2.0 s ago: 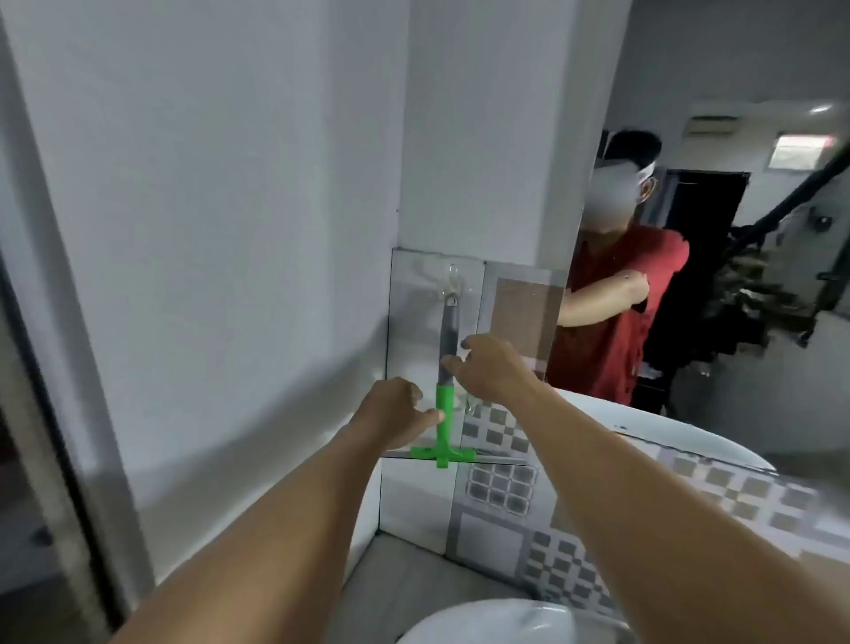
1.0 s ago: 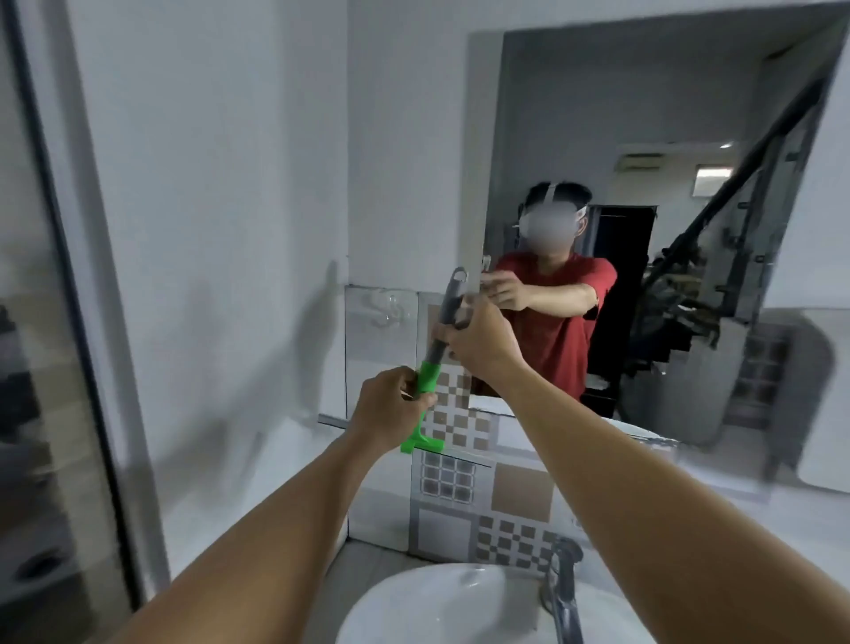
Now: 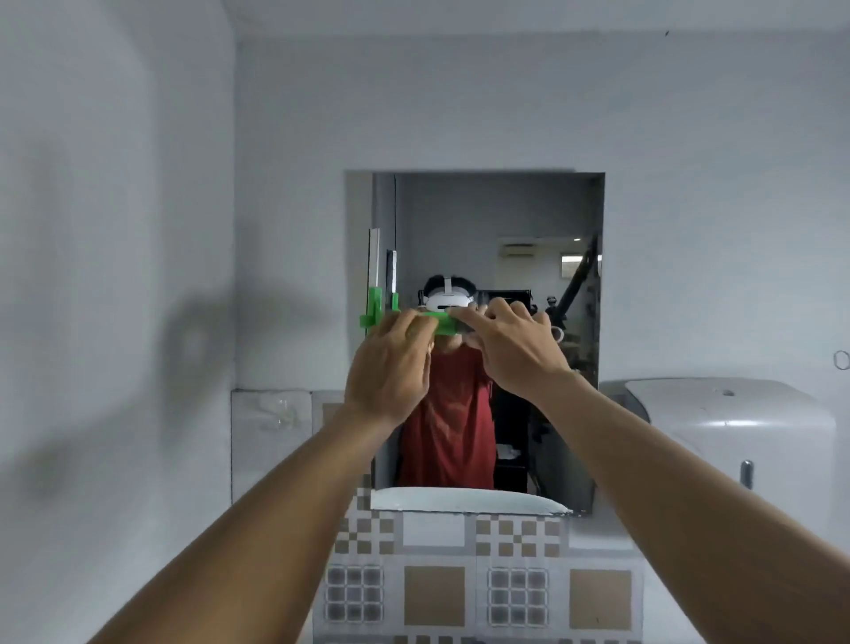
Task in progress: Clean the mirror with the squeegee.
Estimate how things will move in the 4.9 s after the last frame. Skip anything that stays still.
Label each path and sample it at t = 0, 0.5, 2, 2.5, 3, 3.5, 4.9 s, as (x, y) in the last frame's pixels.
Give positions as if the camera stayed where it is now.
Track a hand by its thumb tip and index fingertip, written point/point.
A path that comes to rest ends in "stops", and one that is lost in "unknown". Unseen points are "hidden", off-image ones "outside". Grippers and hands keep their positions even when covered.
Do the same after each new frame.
green and gray squeegee: (428, 323) (409, 267) (481, 250) (541, 256) (557, 307) (498, 333) (551, 345)
left hand: (422, 343)/(431, 325) (421, 413)/(426, 357) (410, 414)/(426, 360) (411, 417)/(426, 362) (413, 420)/(420, 370) (405, 436)/(414, 381) (415, 300)/(423, 258)
right hand: (478, 330)/(451, 300) (469, 270)/(430, 242) (537, 268)/(509, 231) (583, 304)/(572, 254) (564, 363)/(577, 314) (471, 362)/(512, 336) (591, 399)/(575, 340)

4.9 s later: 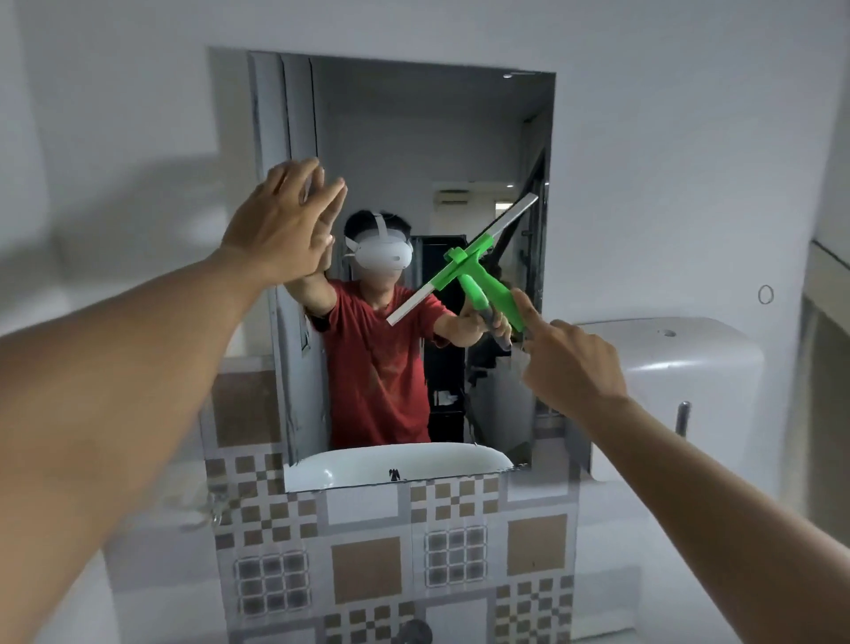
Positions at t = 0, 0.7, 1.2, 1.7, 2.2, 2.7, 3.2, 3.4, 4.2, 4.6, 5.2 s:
green and gray squeegee: (493, 289) (386, 345) (357, 347) (423, 377) (482, 374) (474, 423) (352, 418) (334, 412) (459, 437) (470, 457) (466, 486)
left hand: (322, 236)/(330, 179) (306, 219)/(330, 179) (301, 214)/(331, 180) (320, 272)/(325, 228) (325, 290)/(336, 243) (327, 284)/(336, 240) (314, 279)/(332, 231) (311, 277)/(331, 229) (334, 347)/(338, 292) (335, 346)/(337, 294) (332, 344)/(329, 298)
right hand: (538, 351)/(521, 282) (348, 385)/(394, 349) (384, 420)/(383, 352) (476, 405)/(443, 357) (525, 443)/(508, 373) (461, 491)/(492, 433) (310, 466)/(368, 425) (322, 491)/(358, 427) (512, 488)/(484, 427) (499, 532)/(499, 460) (456, 556)/(485, 496)

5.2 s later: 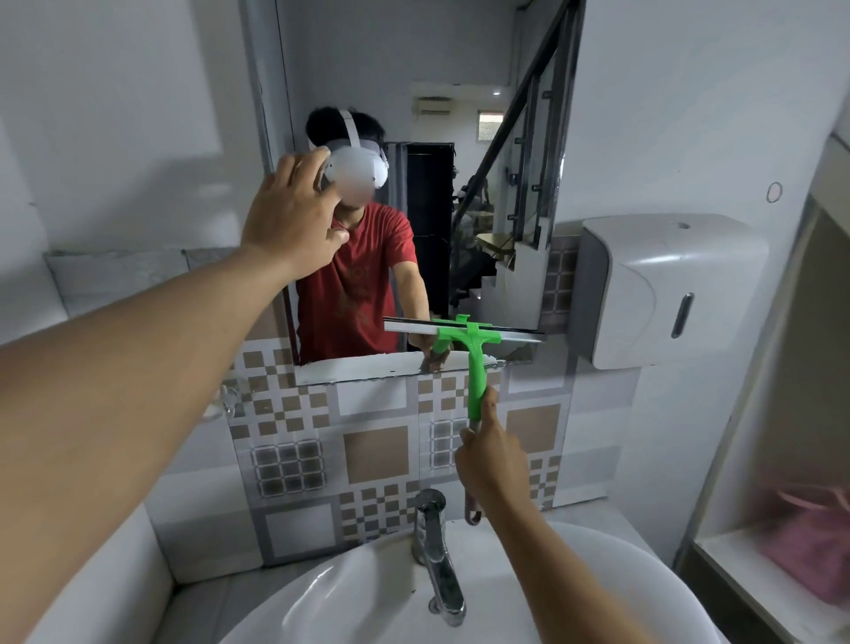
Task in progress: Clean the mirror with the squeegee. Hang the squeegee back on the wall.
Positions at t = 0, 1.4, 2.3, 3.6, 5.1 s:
green and gray squeegee: (477, 374) (368, 411) (369, 424) (483, 443) (189, 455)
left hand: (338, 232)/(332, 180) (332, 234)/(323, 182) (332, 237)/(336, 176) (494, 445)/(496, 418) (182, 418)/(169, 361)
right hand: (467, 434)/(494, 382) (341, 462)/(383, 420) (361, 494)/(393, 432) (553, 401)/(527, 413) (173, 347)/(157, 276)

